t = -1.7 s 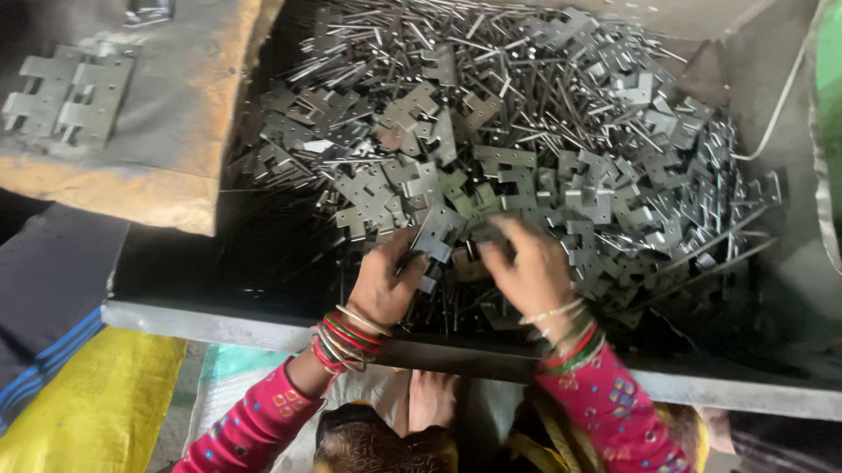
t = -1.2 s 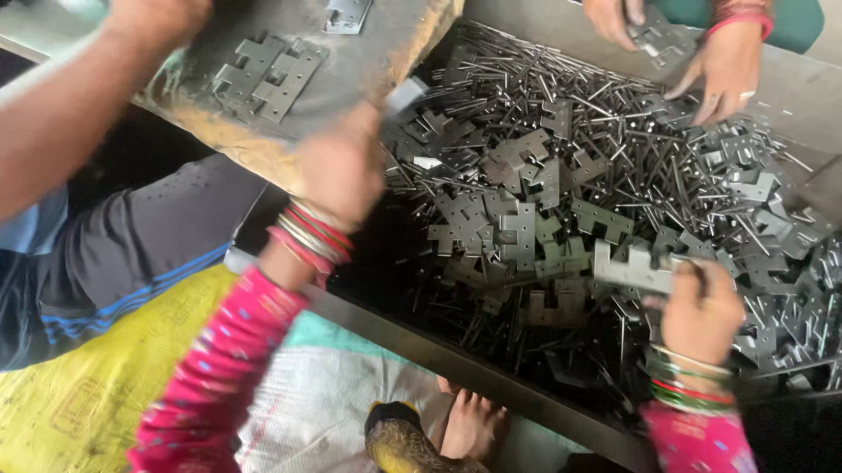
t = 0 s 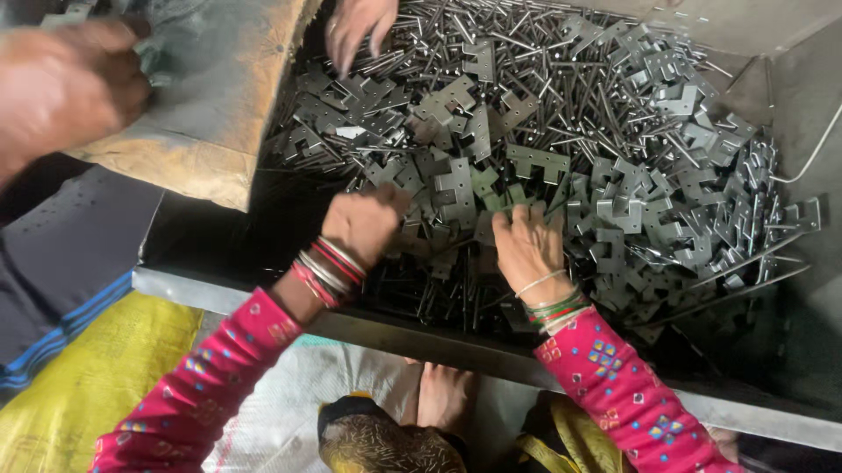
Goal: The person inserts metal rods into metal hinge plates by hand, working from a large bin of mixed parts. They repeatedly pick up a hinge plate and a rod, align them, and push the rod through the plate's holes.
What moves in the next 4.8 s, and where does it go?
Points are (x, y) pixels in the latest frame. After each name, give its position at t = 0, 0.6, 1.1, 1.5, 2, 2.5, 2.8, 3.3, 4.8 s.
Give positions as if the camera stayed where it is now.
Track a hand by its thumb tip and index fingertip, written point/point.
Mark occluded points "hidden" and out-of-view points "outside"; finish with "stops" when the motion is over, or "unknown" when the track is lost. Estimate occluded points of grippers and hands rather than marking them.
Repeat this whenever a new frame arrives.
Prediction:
steel hinge plate: hidden (641, 240) (502, 255) (235, 61) (156, 84) hidden hidden hidden hidden
steel hinge plate: hidden (402, 176) (468, 237) (227, 52) (151, 82) (151, 82) (151, 82) hidden hidden
steel hinge plate: hidden hidden hidden hidden (734, 227) (549, 282) (553, 287) (659, 296) hidden
steel hinge plate: hidden hidden hidden hidden hidden hidden (488, 219) (446, 194) (154, 73)
left hand: (389, 218)/(400, 207) (393, 171)/(402, 173) (457, 250)/(470, 216) (210, 108)/(200, 55) (427, 214)/(425, 204) (502, 263)/(506, 240) (477, 221)/(476, 194) (434, 179)/(445, 181) (420, 222)/(429, 208)
right hand: (508, 244)/(502, 225) (624, 229)/(618, 227) (494, 291)/(504, 260) (536, 315)/(539, 306) (727, 271)/(711, 253) (564, 296)/(554, 281) (553, 302)/(556, 286) (690, 258)/(666, 259) (727, 280)/(718, 275)

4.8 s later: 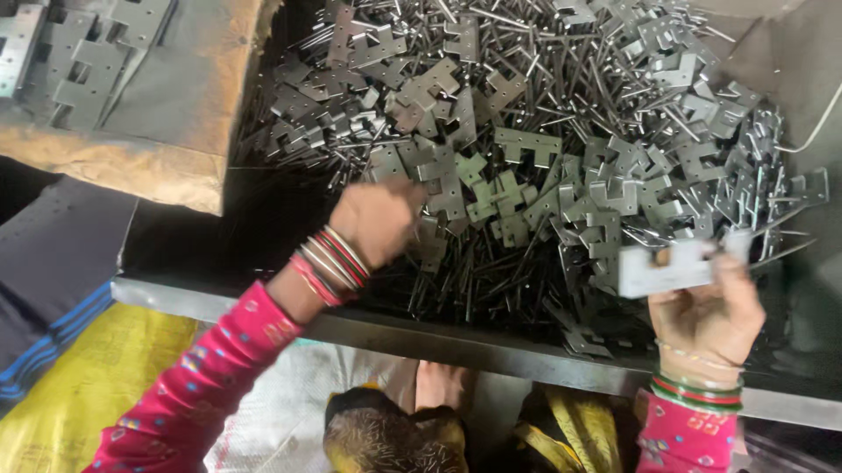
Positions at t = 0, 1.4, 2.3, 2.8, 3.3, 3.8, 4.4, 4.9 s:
steel hinge plate: (682, 264) (518, 244) (295, 161) (120, 96) hidden hidden hidden hidden
steel hinge plate: hidden (479, 244) (255, 152) (96, 88) hidden hidden hidden hidden
steel hinge plate: hidden hidden (693, 265) (708, 278) (484, 300) (511, 248) (521, 257) hidden
steel hinge plate: hidden hidden hidden hidden (449, 194) (421, 143) (492, 239) hidden
left hand: (398, 217)/(405, 202) (462, 261)/(469, 226) outside (408, 182)/(417, 166) (456, 189)/(444, 172) (395, 160)/(404, 125) (492, 251)/(499, 214) (97, 105)/(73, 51)
right hand: (716, 260)/(706, 256) (514, 265)/(511, 236) (721, 272)/(717, 259) (746, 264)/(721, 266) (488, 324)/(485, 293) (485, 270)/(489, 261) (527, 256)/(517, 243) (571, 248)/(591, 222)

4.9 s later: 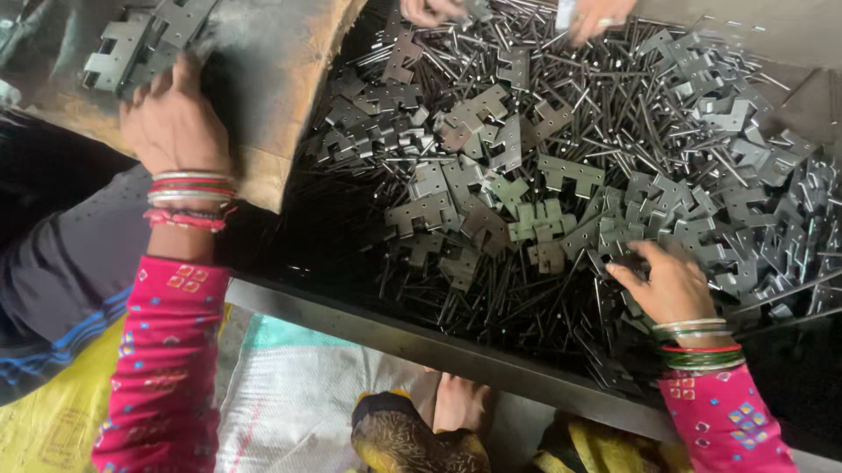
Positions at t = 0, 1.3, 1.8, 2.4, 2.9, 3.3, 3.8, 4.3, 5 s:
steel hinge plate: (626, 258) (485, 226) (606, 258) (429, 149) (298, 116) (195, 90) hidden hidden hidden
steel hinge plate: hidden (445, 194) (477, 220) (421, 146) (283, 115) (172, 90) hidden hidden hidden
steel hinge plate: hidden hidden hidden hidden (676, 257) (740, 302) (661, 286) (597, 272) (352, 107)
steel hinge plate: hidden hidden hidden hidden hidden hidden (449, 182) (463, 174) (345, 105)
left hand: (189, 90)/(178, 41) (446, 206)/(442, 195) (475, 191)/(485, 189) (386, 203)/(397, 157) (270, 129)/(241, 85) (422, 221)/(453, 199) (434, 199)/(431, 183) (457, 175)/(467, 158) (318, 169)/(321, 120)
right hand: (608, 271)/(631, 248) (488, 248)/(500, 243) (594, 242)/(578, 228) (604, 241)/(633, 234) (735, 258)/(709, 261) (736, 292)/(723, 274) (452, 269)/(454, 263) (587, 254)/(576, 245) (598, 256)/(599, 226)

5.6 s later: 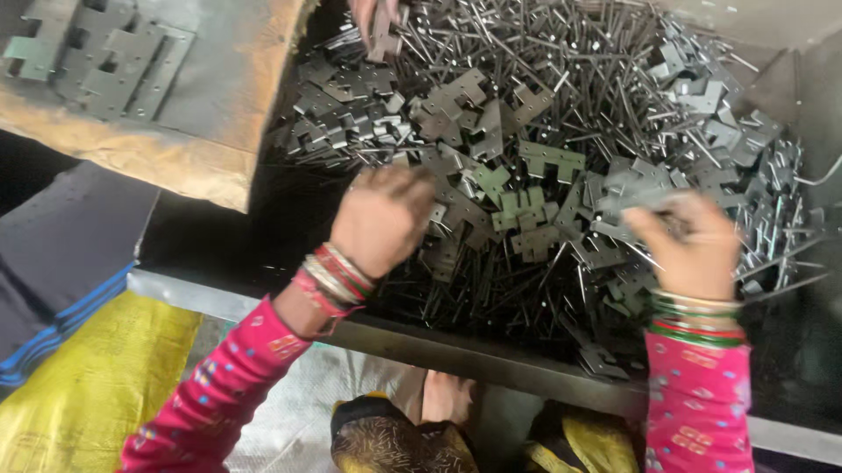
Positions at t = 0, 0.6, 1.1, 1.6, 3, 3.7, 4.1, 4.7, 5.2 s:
steel hinge plate: (638, 208) (636, 244) (814, 246) (534, 240) (199, 47) hidden hidden hidden hidden
steel hinge plate: hidden (420, 218) (413, 187) (487, 235) (164, 58) hidden hidden hidden hidden
steel hinge plate: hidden hidden hidden hidden (526, 290) (511, 297) (507, 300) (498, 256) (512, 237)
steel hinge plate: hidden hidden hidden hidden hidden (482, 185) (478, 183) (480, 177) (468, 152)
left hand: (422, 210)/(426, 191) (428, 219)/(431, 200) (420, 162)/(421, 160) (491, 255)/(489, 215) (473, 212)/(483, 198) (469, 191)/(475, 175) (468, 191)/(472, 173) (463, 187)/(469, 173) (455, 168)/(458, 154)
right hand: (631, 216)/(644, 194) (619, 246)/(638, 234) (808, 228)/(778, 225) (519, 250)/(534, 216) (536, 309)/(532, 292) (537, 319)/(534, 300) (531, 321)/(527, 301) (515, 269)/(513, 246) (497, 243)/(498, 226)

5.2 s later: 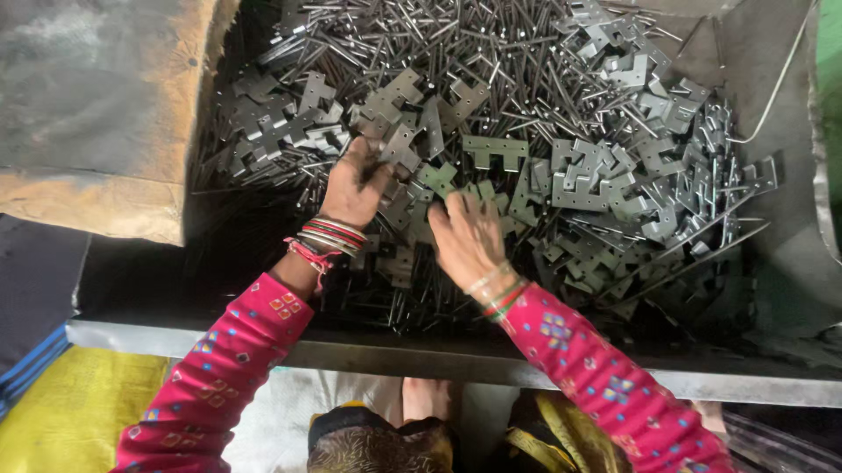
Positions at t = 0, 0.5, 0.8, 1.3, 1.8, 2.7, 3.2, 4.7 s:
steel hinge plate: (456, 226) (466, 202) (526, 213) (268, 110) (176, 108) outside outside hidden
steel hinge plate: (397, 147) (385, 144) (401, 159) (261, 101) (166, 104) outside outside hidden
steel hinge plate: hidden hidden hidden hidden (519, 185) (566, 140) (501, 134) (12, 130)
steel hinge plate: hidden hidden hidden hidden hidden (394, 164) (332, 121) outside
left hand: (387, 165)/(388, 151) (374, 160)/(373, 143) (399, 168)/(397, 149) (239, 179)/(225, 131) (117, 114)/(51, 77) (367, 170)/(384, 147) (318, 154)/(330, 113) (407, 217)/(418, 186)
right hand: (443, 234)/(441, 217) (453, 219)/(456, 210) (529, 190)/(512, 180) (497, 227)/(513, 189) (525, 194)/(534, 181) (559, 125)/(545, 138) (483, 135)/(495, 132) (595, 139)/(591, 147)

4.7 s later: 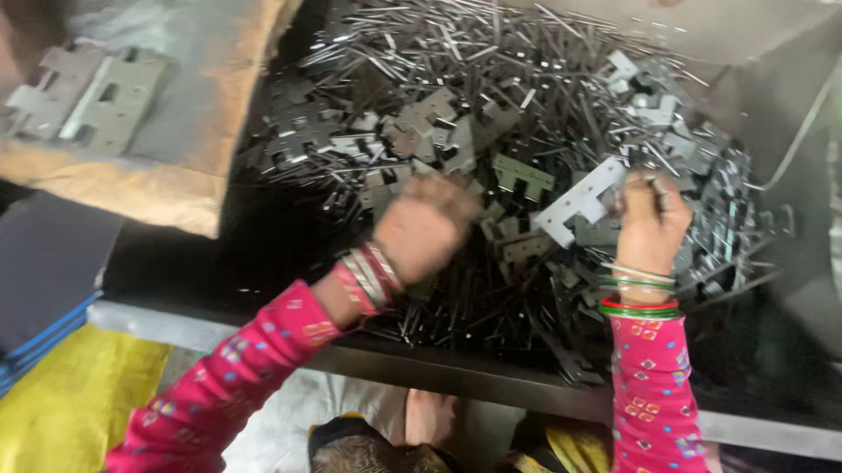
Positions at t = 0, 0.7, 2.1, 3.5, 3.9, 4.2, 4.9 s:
steel hinge plate: (581, 201) (642, 162) (545, 248) (158, 65) (176, 89) (176, 89) hidden
steel hinge plate: hidden hidden (468, 178) hidden (179, 85) (179, 85) hidden
steel hinge plate: hidden hidden hidden (617, 299) (775, 257) (698, 258) (589, 263)
left hand: (449, 227)/(464, 200) (491, 239)/(490, 224) (446, 161)/(449, 163) (172, 107)/(133, 66) (501, 254)/(513, 247) (534, 260)/(543, 242) (508, 237)/(500, 225)
right hand: (634, 176)/(628, 184) (615, 153)/(610, 162) (529, 262)/(539, 257) (624, 295)/(610, 288) (757, 296)/(747, 267) (711, 279)/(706, 247) (596, 268)/(599, 261)

